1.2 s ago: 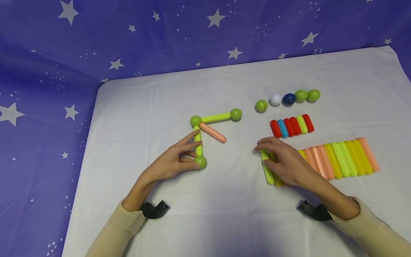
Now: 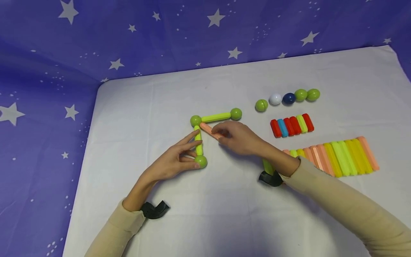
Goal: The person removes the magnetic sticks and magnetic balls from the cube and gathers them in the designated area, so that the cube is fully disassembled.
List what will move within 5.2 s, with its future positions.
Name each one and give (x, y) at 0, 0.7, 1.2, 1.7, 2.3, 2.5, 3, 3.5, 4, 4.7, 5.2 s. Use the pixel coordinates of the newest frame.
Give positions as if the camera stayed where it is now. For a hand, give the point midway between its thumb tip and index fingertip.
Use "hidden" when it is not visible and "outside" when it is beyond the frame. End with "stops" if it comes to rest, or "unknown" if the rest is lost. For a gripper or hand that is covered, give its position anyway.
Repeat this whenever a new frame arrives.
long salmon magnetic stick: (212, 132) (212, 134) (213, 136) (216, 142) (234, 148) (240, 155) (255, 159) (257, 161) (257, 164) (258, 164) (261, 167)
right hand: (214, 138) (208, 133) (210, 133) (212, 139) (230, 147) (237, 151) (252, 155) (256, 155) (252, 158) stops

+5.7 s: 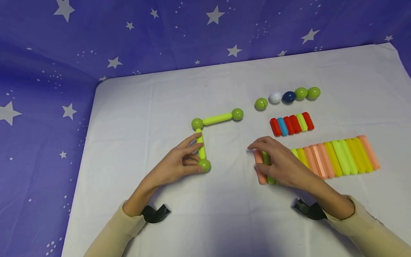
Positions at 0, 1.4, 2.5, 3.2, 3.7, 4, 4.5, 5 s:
long lime magnetic stick: (200, 144) (205, 157) (210, 161) stops
long lime magnetic stick: (217, 119) (210, 126) (192, 138) stops
green magnetic ball: (204, 166) (218, 176) (232, 163) (234, 162) (239, 145) (245, 126) (241, 112) (243, 108)
green magnetic ball: (197, 124) (193, 139) (187, 159) stops
green magnetic ball: (238, 114) (226, 114) (195, 119) stops
left hand: (203, 158) (201, 152) (193, 164) stops
right hand: (252, 158) (230, 176) (228, 166) (229, 165) (236, 145) (241, 126) (240, 111) (243, 105)

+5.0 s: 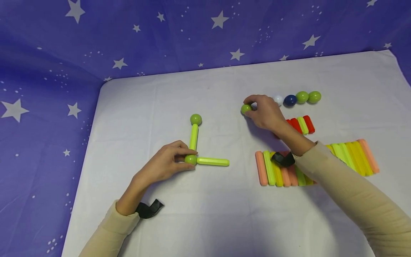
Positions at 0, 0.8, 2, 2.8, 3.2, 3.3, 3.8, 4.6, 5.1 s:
long lime magnetic stick: (213, 162) (214, 162) (212, 164) (212, 166) (223, 164) (227, 165) (235, 168) (253, 168) (254, 167)
right hand: (245, 108) (249, 105) (209, 165) (207, 167) (216, 163) (220, 163) (229, 164) (245, 163) (249, 160)

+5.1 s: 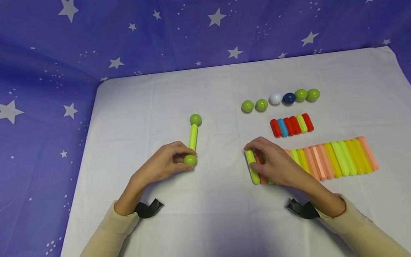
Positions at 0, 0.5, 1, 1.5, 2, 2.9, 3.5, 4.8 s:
long lime magnetic stick: (193, 138) (193, 139) (191, 139) (191, 139) (191, 141) (198, 147) (199, 148) (204, 157)
green magnetic ball: (191, 161) (191, 160) (191, 160) (191, 160) (193, 164) (212, 165) (213, 166) (227, 161)
green magnetic ball: (196, 120) (194, 120) (191, 120) (190, 120) (190, 122) (187, 131) (188, 132) (182, 154)
left hand: (192, 163) (193, 160) (193, 160) (193, 160) (195, 161) (203, 158) (203, 159) (188, 158)
right hand: (248, 159) (247, 158) (243, 160) (242, 167) (244, 165) (224, 166) (211, 168) (221, 164)

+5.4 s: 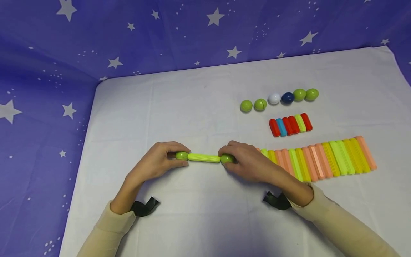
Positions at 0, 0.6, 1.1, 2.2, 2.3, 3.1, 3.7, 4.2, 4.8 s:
green magnetic ball: (227, 159) (237, 148) (270, 126) (329, 95) (328, 94) (326, 94) stops
right hand: (221, 162) (232, 148) (266, 127) (329, 92) (329, 91) (328, 91) (331, 89) (300, 106) (237, 139)

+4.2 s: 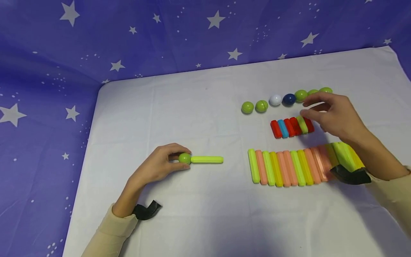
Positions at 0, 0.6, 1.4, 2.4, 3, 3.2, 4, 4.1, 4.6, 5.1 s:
long lime magnetic stick: (207, 160) (208, 161) (206, 162) (222, 161) (242, 162) (242, 163) (246, 165) stops
right hand: (302, 107) (238, 141) (203, 161) (216, 157) (238, 158) (238, 159) (240, 160) (240, 161) (241, 160) (242, 165)

